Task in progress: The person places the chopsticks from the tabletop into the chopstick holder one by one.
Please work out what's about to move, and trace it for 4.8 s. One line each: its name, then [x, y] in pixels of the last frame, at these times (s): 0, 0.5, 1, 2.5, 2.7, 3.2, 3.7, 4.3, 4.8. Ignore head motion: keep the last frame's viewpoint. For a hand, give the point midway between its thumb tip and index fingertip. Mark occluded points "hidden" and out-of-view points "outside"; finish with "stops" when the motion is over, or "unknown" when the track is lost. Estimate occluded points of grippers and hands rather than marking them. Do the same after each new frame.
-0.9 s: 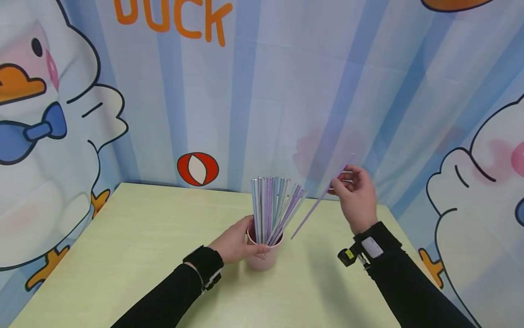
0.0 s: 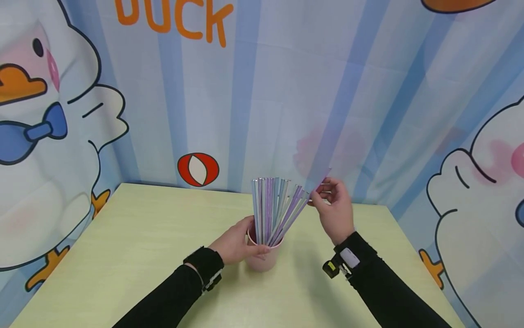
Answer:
purple chopstick: [301, 208] [295, 217] [290, 223] hidden hidden hidden hidden hidden hidden
light blue chopstick: hidden [363, 249] [363, 249] [363, 249] [363, 249] [363, 249] [357, 240] [347, 243] [340, 246]
right hand: [311, 186] [304, 197] [297, 205] [326, 220] [336, 222] [352, 232] [349, 238] [339, 242] [333, 237]

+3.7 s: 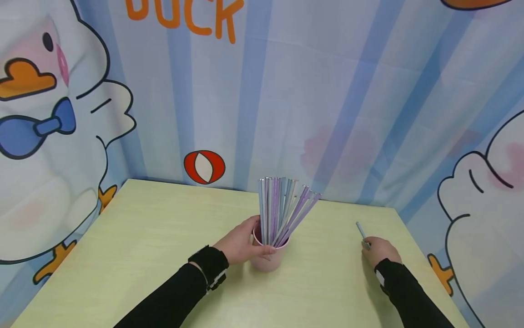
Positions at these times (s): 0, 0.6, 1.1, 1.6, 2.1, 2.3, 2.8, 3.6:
light blue chopstick: [368, 244] [357, 247] [350, 250] [351, 246] [345, 225] [340, 223] [334, 203] hidden
right hand: [355, 240] [345, 244] [339, 239] [340, 215] [342, 197] [340, 191] [334, 181] unknown

